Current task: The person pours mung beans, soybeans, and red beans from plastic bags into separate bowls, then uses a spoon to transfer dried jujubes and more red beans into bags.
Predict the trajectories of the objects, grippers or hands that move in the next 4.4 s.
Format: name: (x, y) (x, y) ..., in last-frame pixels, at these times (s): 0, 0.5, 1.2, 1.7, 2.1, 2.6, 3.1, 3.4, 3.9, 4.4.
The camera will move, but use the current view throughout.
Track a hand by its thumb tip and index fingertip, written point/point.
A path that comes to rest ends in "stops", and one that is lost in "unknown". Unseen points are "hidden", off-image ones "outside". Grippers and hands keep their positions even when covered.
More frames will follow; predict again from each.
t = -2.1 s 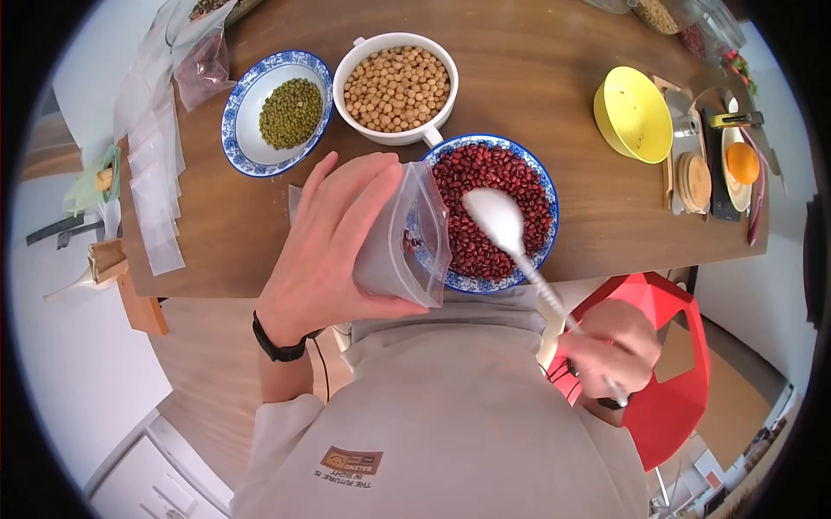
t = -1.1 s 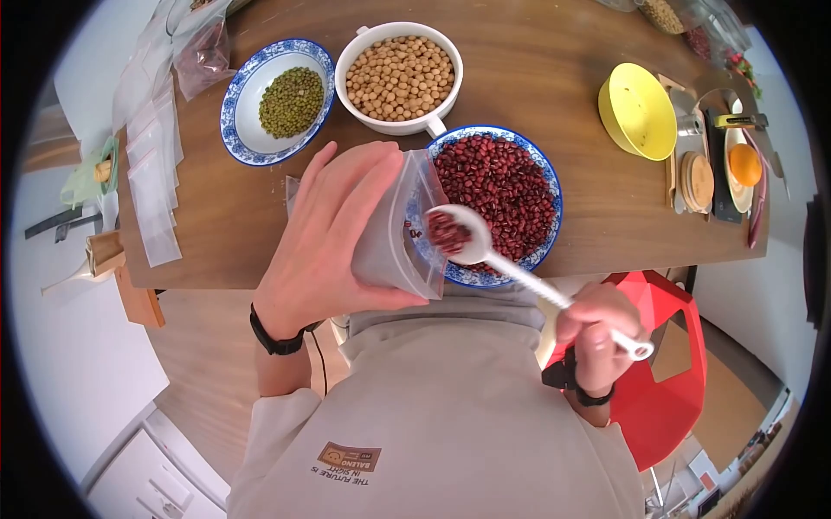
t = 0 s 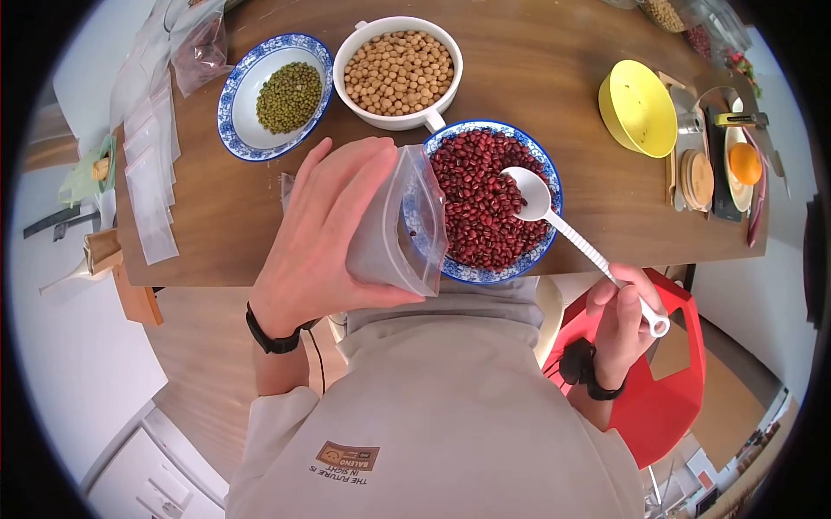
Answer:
white long-handled spoon: (576, 240) (464, 299) (563, 234) (550, 254) (477, 295) (558, 239) (596, 236) (566, 252) (567, 246) (486, 289)
clear zip bag with red beans: (383, 221) (380, 223) (380, 222) (380, 221) (377, 222) (217, 267) (291, 253) (377, 218) (386, 221) (377, 227)
right hand: (628, 288)/(608, 266) (507, 352)/(489, 332) (584, 285)/(581, 275) (624, 311)/(594, 289) (519, 356)/(505, 338) (612, 343)/(601, 316) (622, 312)/(618, 281) (609, 311)/(593, 289) (646, 290)/(613, 272) (517, 367)/(507, 347)

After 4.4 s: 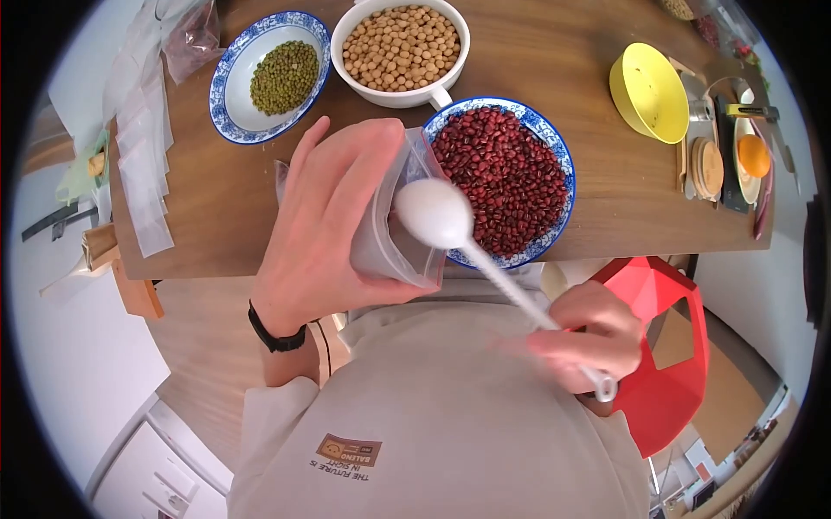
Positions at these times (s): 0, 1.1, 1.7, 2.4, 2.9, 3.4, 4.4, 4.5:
white long-handled spoon: (497, 276) (503, 261) (580, 214) (541, 245) (555, 229) (571, 233) (573, 211) (570, 223)
right hand: (529, 359)/(520, 339) (560, 321)/(549, 294) (609, 279)/(603, 257) (623, 302)/(593, 270) (586, 309)/(585, 288) (616, 290)/(601, 263) (601, 273)/(594, 259) (600, 279)/(596, 263)

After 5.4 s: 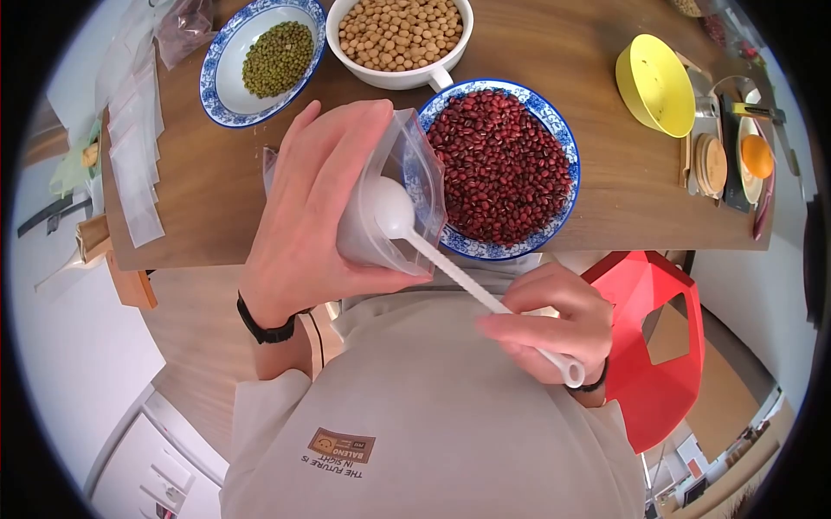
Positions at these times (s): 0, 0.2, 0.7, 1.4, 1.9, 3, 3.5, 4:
white long-handled spoon: (457, 274) (558, 211) (570, 221) (465, 279) (574, 219) (577, 217) (581, 216) (453, 274)
right hand: (495, 340)/(482, 316) (582, 302)/(582, 282) (618, 283)/(598, 257) (504, 336)/(488, 320) (610, 277)/(598, 255) (602, 293)/(595, 276) (638, 263)/(614, 243) (497, 323)/(479, 307)

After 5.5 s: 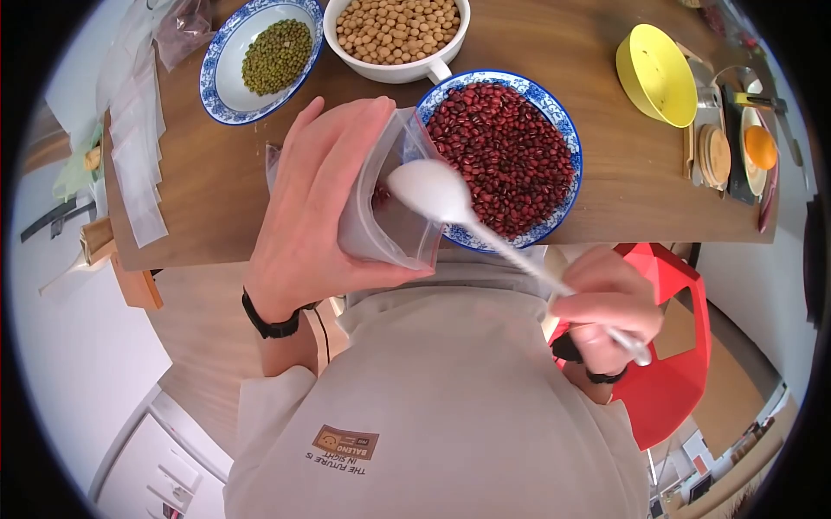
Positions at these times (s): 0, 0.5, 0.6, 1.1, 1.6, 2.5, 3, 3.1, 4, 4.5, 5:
white long-handled spoon: (506, 250) (587, 195) (590, 194) (578, 213) (586, 196) (597, 202) (589, 201) (585, 211) (566, 212) (554, 231) (575, 202)
clear zip bag with red beans: (370, 191) (186, 244) (189, 243) (336, 191) (366, 179) hidden hidden hidden (381, 187) stops
left hand: (416, 262)/(382, 96) (178, 372)/(96, 224) (132, 335)/(108, 221) (391, 284)/(320, 94) (415, 260)/(370, 83) unknown
right hand: (550, 324)/(549, 306) (650, 290)/(630, 255) (651, 286)/(633, 251) (626, 272)/(609, 245) (660, 242)/(629, 221) (624, 278)/(619, 257) (658, 256)/(629, 232) (665, 266)/(631, 239) (605, 268)/(595, 251) (641, 290)/(613, 262) (592, 281)/(592, 263)

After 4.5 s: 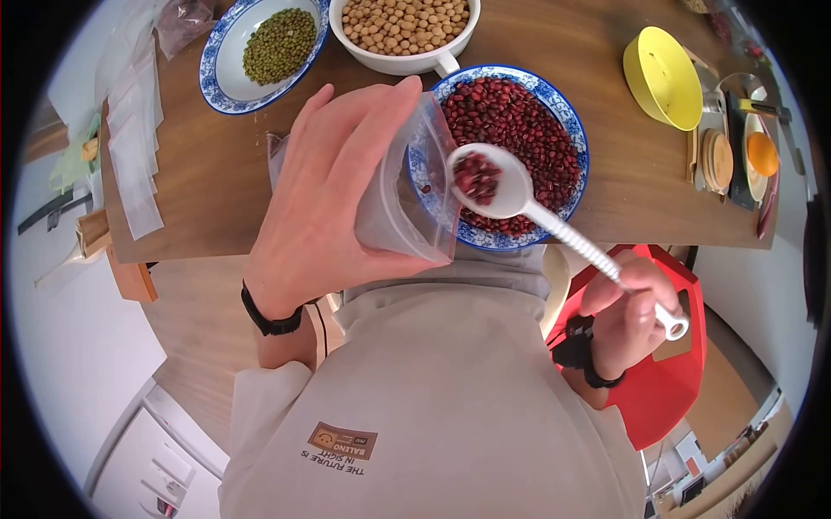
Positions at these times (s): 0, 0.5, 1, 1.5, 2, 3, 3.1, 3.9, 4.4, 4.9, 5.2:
white long-handled spoon: (561, 230) (582, 202) (579, 204) (479, 265) (581, 188) (497, 249) (551, 215) (572, 207) (526, 237) (568, 200) (570, 208)
right hand: (646, 292)/(619, 263) (597, 281)/(598, 264) (627, 258)/(609, 238) (517, 325)/(512, 304) (612, 252)/(604, 236) (539, 326)/(533, 321) (590, 305)/(585, 284) (655, 271)/(616, 241) (560, 329)/(554, 309) (613, 262)/(597, 237) (651, 272)/(613, 240)

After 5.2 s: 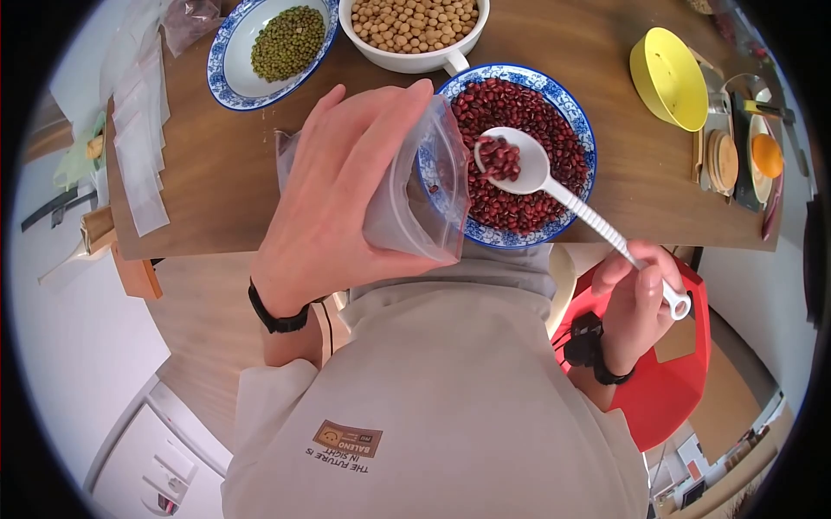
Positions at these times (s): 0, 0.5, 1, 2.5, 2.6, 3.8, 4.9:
white long-handled spoon: (578, 208) (549, 228) (573, 197) (600, 197) (602, 203) (556, 260) (608, 275)
clear zip bag with red beans: (395, 178) (394, 178) (395, 178) (205, 223) (204, 223) (396, 184) (370, 206)
left hand: (435, 252)/(416, 87) (435, 254)/(415, 87) (438, 253)/(418, 89) (143, 333)/(119, 199) (145, 330)/(120, 198) (438, 281)/(405, 100) (384, 309)/(285, 206)
right hand: (657, 272)/(620, 240) (577, 318)/(575, 297) (619, 254)/(605, 230) (661, 298)/(642, 259) (665, 307)/(644, 266) (576, 336)/(580, 317) (606, 319)/(612, 302)

